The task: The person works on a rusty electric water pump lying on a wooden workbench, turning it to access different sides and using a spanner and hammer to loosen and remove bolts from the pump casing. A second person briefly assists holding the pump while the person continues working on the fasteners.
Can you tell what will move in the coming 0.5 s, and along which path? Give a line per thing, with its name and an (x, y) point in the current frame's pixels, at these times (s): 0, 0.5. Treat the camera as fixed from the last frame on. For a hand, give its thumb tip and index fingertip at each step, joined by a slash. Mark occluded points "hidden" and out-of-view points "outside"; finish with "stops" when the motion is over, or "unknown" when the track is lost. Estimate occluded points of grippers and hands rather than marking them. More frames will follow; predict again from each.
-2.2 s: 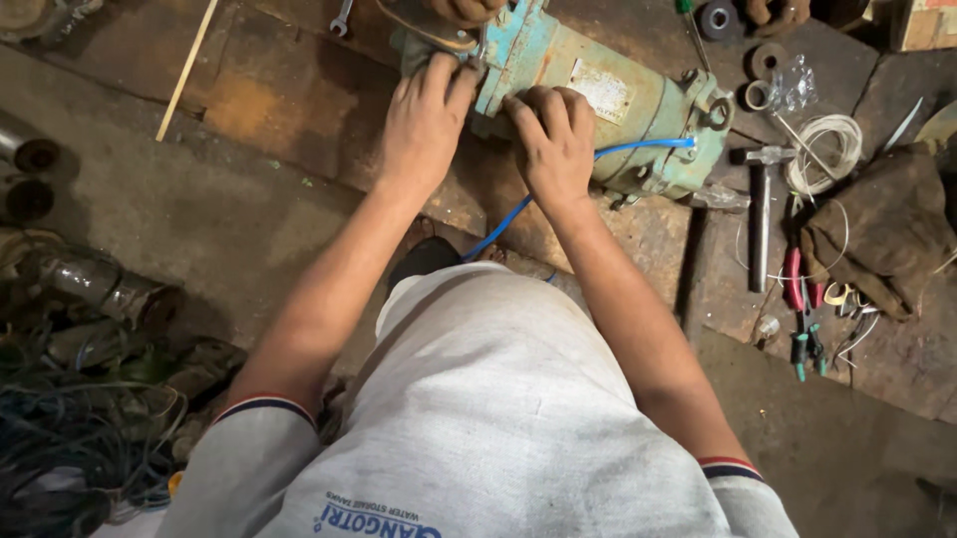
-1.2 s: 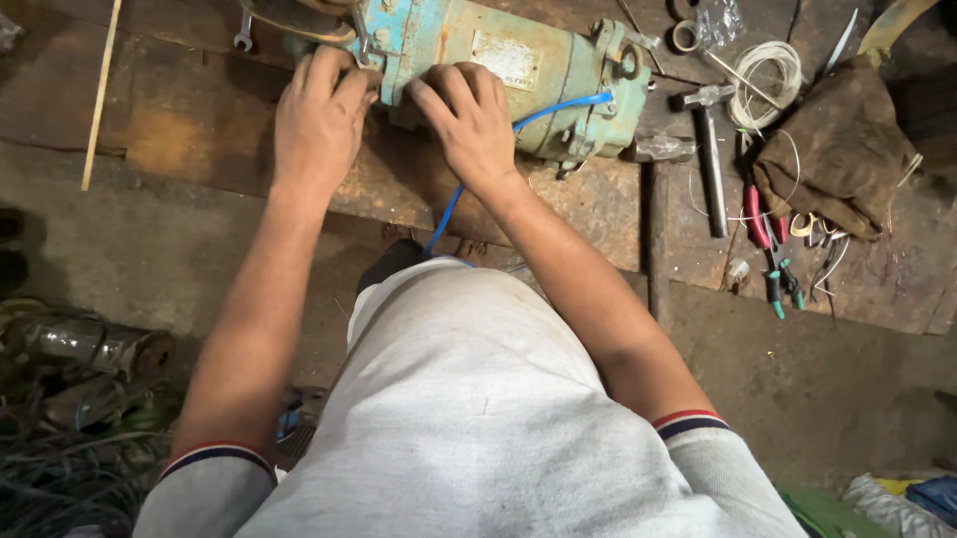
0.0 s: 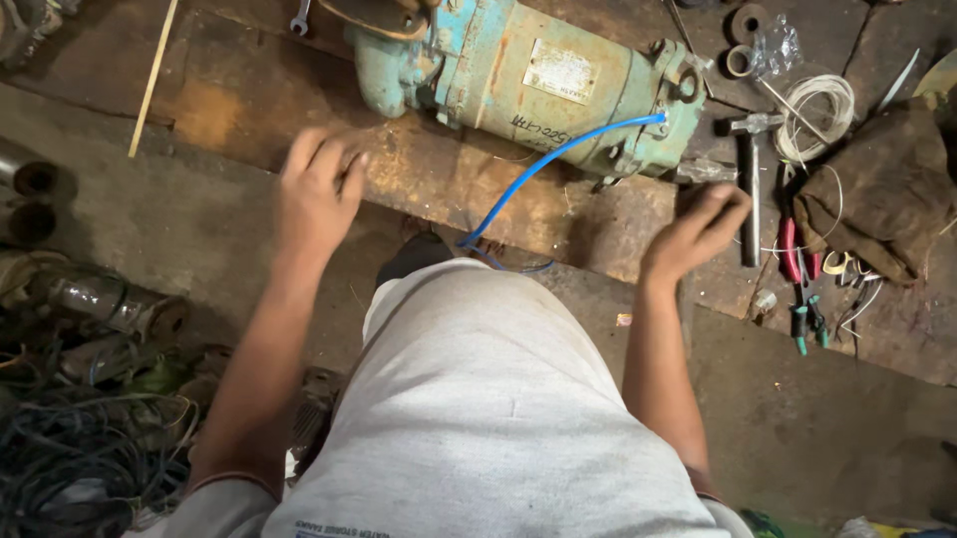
left hand: (368, 154)/(358, 136) (388, 156)/(383, 137)
right hand: (697, 179)/(693, 179) (637, 187)/(659, 184)

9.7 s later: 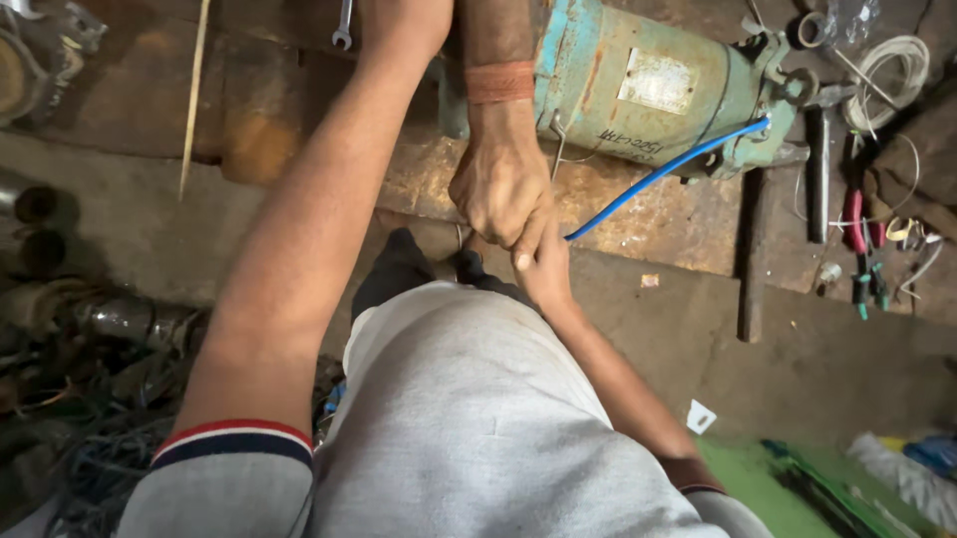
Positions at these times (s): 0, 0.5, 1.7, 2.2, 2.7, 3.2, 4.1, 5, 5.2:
offset steel ring spanner: (556, 167) hidden (571, 174) (555, 174) (598, 189) (451, 180) (449, 186) (471, 160) (489, 160)
right hand: (524, 232)/(528, 216) (544, 267)/(548, 255) (558, 228)/(582, 177) (527, 241)/(569, 186) (565, 227)/(592, 191) (500, 259)/(497, 244) (556, 237)/(549, 215) (580, 197)/(549, 199) (590, 228)/(557, 228)

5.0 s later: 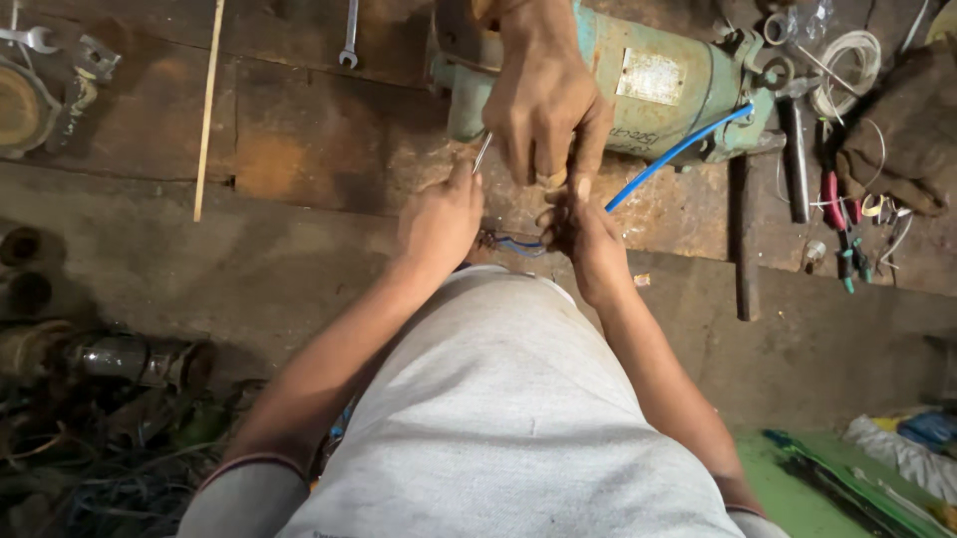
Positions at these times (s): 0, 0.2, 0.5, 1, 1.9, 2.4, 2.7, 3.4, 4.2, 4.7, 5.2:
rusty teal electric water pump: (625, 82) (625, 82) (625, 82) (625, 82) (625, 82) (625, 82) (625, 82) (604, 97) (630, 89) (626, 93) (626, 83)
offset steel ring spanner: (477, 164) (494, 163) (489, 156) (506, 154) (497, 152) (497, 161) (493, 169) (484, 175) (473, 193) hidden hidden
left hand: (476, 184)/(464, 177) (494, 184)/(483, 171) (491, 188)/(478, 151) (492, 199)/(485, 145) (501, 181)/(490, 146) (500, 180)/(488, 149) (499, 201)/(484, 211) (491, 194)/(478, 208) (471, 188)/(469, 209) (448, 193)/(454, 221) (451, 203)/(440, 219)
right hand: (582, 191)/(551, 198) (593, 221)/(560, 225) (586, 253)/(561, 252) (570, 256)/(555, 252) (588, 228)/(576, 223) (586, 212)/(580, 206) (691, 133)/(694, 124) (710, 77)/(702, 62) (706, 79)/(699, 70) stops

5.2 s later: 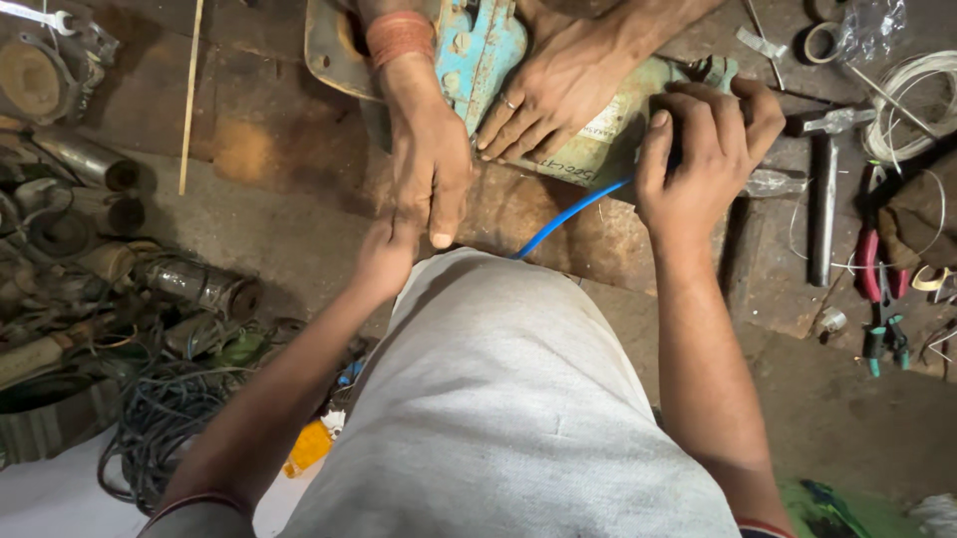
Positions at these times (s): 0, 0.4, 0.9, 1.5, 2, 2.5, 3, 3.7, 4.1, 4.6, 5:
offset steel ring spanner: hidden hidden hidden hidden hidden (459, 168) (457, 186) (418, 185) (415, 180) (409, 178) (412, 188)
left hand: (408, 208)/(410, 218) (415, 227)/(406, 225) (413, 244)/(407, 240) (464, 199)/(461, 195) (453, 181)/(453, 177) (453, 178)/(454, 174) (453, 217)/(455, 199) (399, 227)/(407, 210) (396, 222)/(401, 210) (381, 234)/(393, 205) (400, 231)/(402, 211)
right hand: (663, 120)/(662, 108) (663, 122)/(660, 108) (664, 122)/(663, 115) (661, 120)/(667, 113) (662, 114)/(674, 104) (673, 112)/(683, 98) (670, 114)/(684, 96) (675, 113)/(685, 96) (671, 109)/(681, 101) stops

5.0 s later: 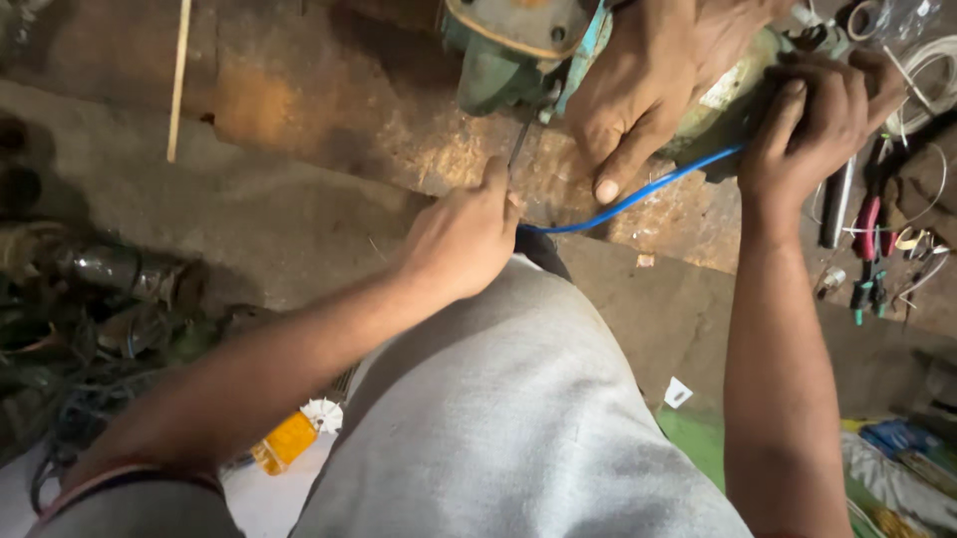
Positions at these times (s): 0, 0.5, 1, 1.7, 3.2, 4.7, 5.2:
rusty teal electric water pump: (691, 78) (676, 85) (679, 92) (682, 84) (683, 74) (666, 82) (667, 86)
offset steel ring spanner: (514, 154) (494, 172) (490, 163) (499, 140) (513, 146) (465, 183) (465, 186)
left hand: (505, 200)/(495, 179) (503, 197)/(488, 189) (496, 188)/(483, 178) (503, 162)/(491, 147) (483, 202)/(485, 178) (483, 193)/(461, 215) (481, 194)/(462, 211)
right hand: (794, 83)/(782, 72) (788, 90)/(779, 79) (781, 93)/(773, 83) (789, 82)/(784, 72) (793, 85)/(789, 69) (767, 95)/(761, 86) (764, 97)/(760, 91)

